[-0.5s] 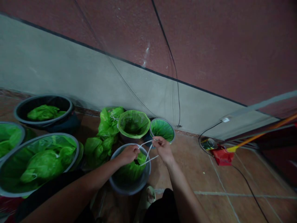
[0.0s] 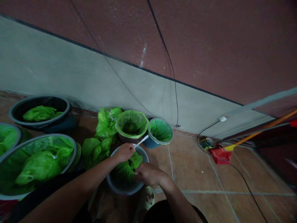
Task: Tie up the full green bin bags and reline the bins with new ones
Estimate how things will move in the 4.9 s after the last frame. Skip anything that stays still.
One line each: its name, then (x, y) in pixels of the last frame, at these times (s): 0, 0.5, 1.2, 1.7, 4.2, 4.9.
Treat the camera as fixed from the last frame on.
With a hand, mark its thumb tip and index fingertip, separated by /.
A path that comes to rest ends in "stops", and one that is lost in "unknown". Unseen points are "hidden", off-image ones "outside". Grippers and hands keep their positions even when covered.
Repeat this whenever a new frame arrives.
right hand: (137, 177)/(140, 181) (138, 151)/(140, 159) (153, 139)/(145, 142) unknown

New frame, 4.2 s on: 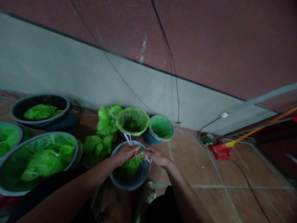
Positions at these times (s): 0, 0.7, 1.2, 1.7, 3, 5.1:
empty green bin bag: (97, 149) (97, 149) (97, 149) (97, 149) (97, 149) (100, 125)
left hand: (140, 148)/(138, 156) (141, 150)/(140, 155) (137, 154)/(137, 152) (137, 152)/(139, 154) (133, 164)/(131, 166) (76, 128)/(80, 131)
right hand: (143, 152)/(144, 159) (139, 154)/(137, 154) (138, 157)/(138, 159) (138, 153)/(134, 154) (139, 162)/(137, 161) unknown

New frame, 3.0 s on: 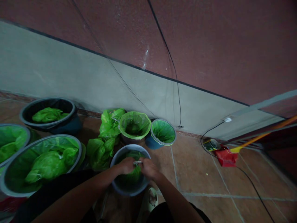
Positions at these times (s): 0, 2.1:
empty green bin bag: (101, 152) (102, 128)
left hand: (134, 169)/(132, 170) (80, 131)/(84, 134)

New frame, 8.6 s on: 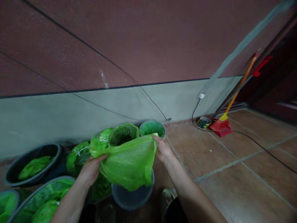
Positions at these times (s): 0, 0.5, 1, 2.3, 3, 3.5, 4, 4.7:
empty green bin bag: (129, 162) (125, 163) (121, 164) hidden (107, 170) (90, 168) (95, 169) (116, 172)
left hand: (110, 156)/(109, 152) (103, 155)/(102, 147) (80, 148)/(82, 148) (106, 149)/(103, 143) (100, 145)/(101, 145) (42, 151)/(41, 156) (75, 149)/(50, 145) (135, 164)/(133, 160)

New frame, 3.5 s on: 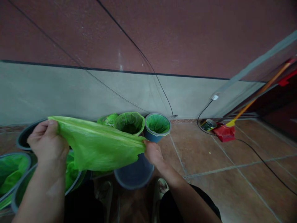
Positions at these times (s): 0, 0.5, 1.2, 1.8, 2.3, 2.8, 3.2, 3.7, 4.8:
empty green bin bag: (100, 146) (106, 147) (124, 153) (133, 145) (132, 147) (141, 139) (145, 143) (149, 144) (127, 146)
left hand: (58, 121)/(57, 125) (89, 125)/(66, 116) (142, 150)/(140, 146) (131, 145)/(134, 148) (136, 150)/(137, 155) (110, 146)/(116, 139) (116, 142)/(117, 136) (126, 157)/(128, 143) (90, 138)/(90, 131)

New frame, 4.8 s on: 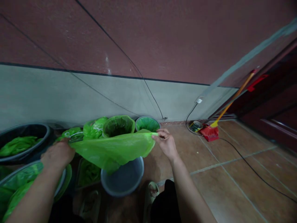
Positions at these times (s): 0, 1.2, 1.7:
empty green bin bag: (114, 151) (100, 156) (91, 156)
left hand: (73, 145)/(74, 137) (76, 132)/(73, 130) (58, 133)/(52, 133)
right hand: (152, 137)/(153, 138) (140, 152)/(134, 142) (132, 159)/(130, 157)

